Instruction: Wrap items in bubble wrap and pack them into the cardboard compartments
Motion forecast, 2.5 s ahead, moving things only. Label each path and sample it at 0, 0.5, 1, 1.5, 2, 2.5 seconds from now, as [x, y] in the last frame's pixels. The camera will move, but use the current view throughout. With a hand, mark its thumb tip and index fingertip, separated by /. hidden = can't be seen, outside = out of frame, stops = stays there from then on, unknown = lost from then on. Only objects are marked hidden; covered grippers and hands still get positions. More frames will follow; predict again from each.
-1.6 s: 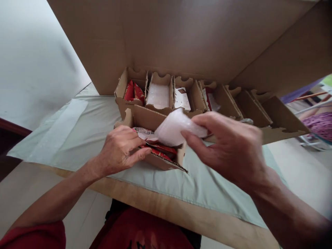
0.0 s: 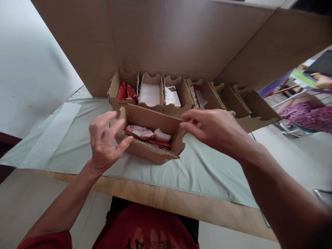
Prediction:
cardboard compartment with red and white snack packets: [150, 136] [148, 136] [147, 141] [162, 150] [105, 146] [103, 142]
left hand: [131, 137]/[125, 121] [124, 133]/[127, 127] [119, 151]/[120, 138] [127, 156]/[130, 146] [57, 131]/[74, 123] [85, 160]/[93, 148]
right hand: [181, 127]/[183, 127] [164, 161]/[176, 134] unknown

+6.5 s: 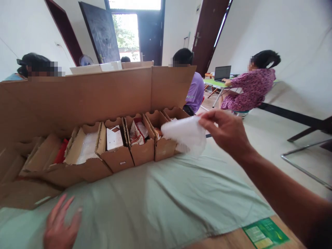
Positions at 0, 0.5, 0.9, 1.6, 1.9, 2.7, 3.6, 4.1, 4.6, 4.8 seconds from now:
bubble wrap sheet: [186, 133] [136, 217] [128, 221] [135, 237] outside stops
bubble wrap sheet: hidden hidden [160, 127] [137, 212] stops
bubble wrap sheet: [142, 129] [142, 129] [142, 129] [142, 129] [143, 128] [144, 130] [126, 182] stops
bubble wrap sheet: hidden hidden hidden hidden hidden hidden hidden [85, 155] [79, 157] [82, 157]
left hand: [86, 206]/[81, 192] [127, 205]/[126, 202] [116, 197]/[116, 198] [120, 211]/[120, 194] [123, 213]/[116, 193] [131, 211]/[132, 206] [130, 213]/[130, 195] [134, 213]/[134, 198] stops
right hand: [197, 118]/[195, 120] [166, 139]/[163, 139] [168, 121]/[169, 124] [140, 127]/[140, 125] [143, 131]/[142, 128] [141, 131]/[139, 129] [115, 172]/[118, 173] [116, 153]/[119, 152] [114, 152]/[113, 153] [117, 151]/[117, 154]

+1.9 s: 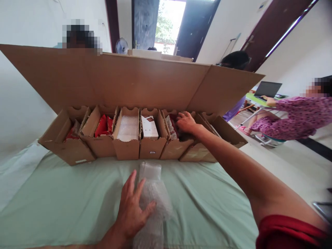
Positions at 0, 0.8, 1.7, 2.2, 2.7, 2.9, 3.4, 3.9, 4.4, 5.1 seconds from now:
bubble wrap sheet: [176, 127] [174, 128] [150, 172] [150, 172] [150, 172] [150, 172] [150, 172] [150, 172] [150, 172] hidden
bubble wrap sheet: hidden hidden hidden [141, 138] [138, 138] [139, 139] [141, 155] [160, 216] [142, 238] [142, 238]
bubble wrap sheet: [128, 128] [128, 128] [128, 128] [128, 128] [128, 128] [128, 128] [128, 128] [128, 128] [127, 126] [164, 152]
left hand: [151, 199]/[144, 179] [153, 200]/[155, 196] [157, 202]/[159, 186] [158, 203]/[159, 190] [159, 203]/[158, 190] [158, 202]/[158, 188] [154, 196]/[155, 188] [150, 208]/[146, 179] unknown
right hand: [178, 129]/[176, 127] [175, 129]/[173, 127] [158, 162]/[158, 164] [150, 143]/[151, 142] [149, 141]/[146, 141] [152, 142]/[149, 144] [179, 131]/[177, 133] [164, 179]/[164, 184] [130, 132]/[127, 128] [161, 168]/[162, 175]

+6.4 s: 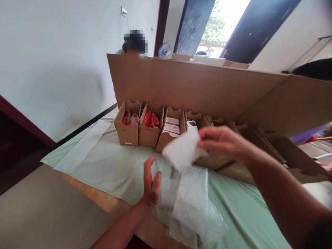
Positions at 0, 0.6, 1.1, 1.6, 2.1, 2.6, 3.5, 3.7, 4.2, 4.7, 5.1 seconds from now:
bubble wrap sheet: [135, 119] [135, 119] [132, 116] [155, 133] [188, 209] [194, 214] [184, 192] hidden hidden hidden hidden
bubble wrap sheet: [192, 197] [192, 197] [192, 197] [192, 197] [185, 175] hidden hidden hidden hidden hidden hidden
bundle of bubble wrap sheets: hidden hidden hidden hidden [183, 201] [182, 201] [177, 192] [174, 193] [157, 183] [90, 141] [100, 141]
left hand: [157, 173]/[154, 159] [181, 200]/[181, 184] [180, 199]/[181, 183] [176, 188]/[171, 169] [185, 208]/[181, 186] [192, 211]/[190, 209] [161, 193]/[152, 172] [181, 199]/[173, 175] [151, 187]/[147, 168] [84, 137]/[82, 129] [102, 133]/[99, 125]
right hand: [195, 143]/[197, 146] [138, 114]/[135, 116] [123, 129]/[124, 125] [167, 126]/[168, 130] [209, 213]/[206, 216] [216, 209]/[212, 201] [211, 191]/[211, 183] [195, 193]/[196, 183] [160, 182]/[162, 170] unknown

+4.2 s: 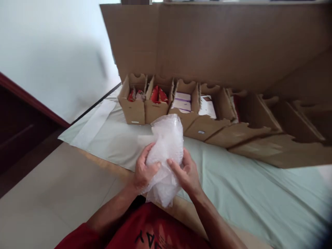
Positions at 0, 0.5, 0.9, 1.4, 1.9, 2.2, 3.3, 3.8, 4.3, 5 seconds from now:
bundle of bubble wrap sheets: [164, 159] [100, 121] [110, 122] [102, 122] [97, 123] stops
left hand: [158, 162]/[154, 145] [91, 116]/[88, 109] [109, 112]/[106, 105] [114, 121]/[110, 112] [118, 118]/[116, 107] [145, 109]/[151, 98] [142, 162]/[145, 158] [167, 164]/[169, 159] [183, 175]/[185, 163] [191, 171]/[191, 160]

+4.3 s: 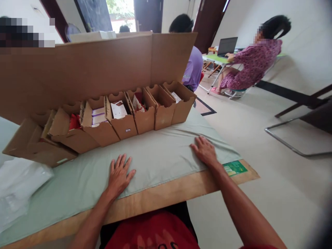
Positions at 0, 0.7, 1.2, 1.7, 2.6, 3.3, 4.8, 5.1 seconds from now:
cardboard compartment with white packages: [181, 101] [181, 101] [181, 101] [181, 101] [181, 101] [181, 101] [204, 133] [207, 139]
left hand: [133, 170]/[131, 159] [137, 163]/[135, 153] [137, 164]/[135, 154] [140, 192]/[142, 177] [181, 172]/[181, 172] [176, 159]/[175, 160] [138, 161]/[136, 153] [143, 160]/[141, 149]
right hand: [191, 145]/[192, 140] [201, 134]/[207, 134] [181, 133]/[183, 129] [186, 173]/[185, 168] [146, 140]/[145, 139] [144, 144]/[143, 142] [226, 146]/[222, 144] [243, 154]/[239, 148]

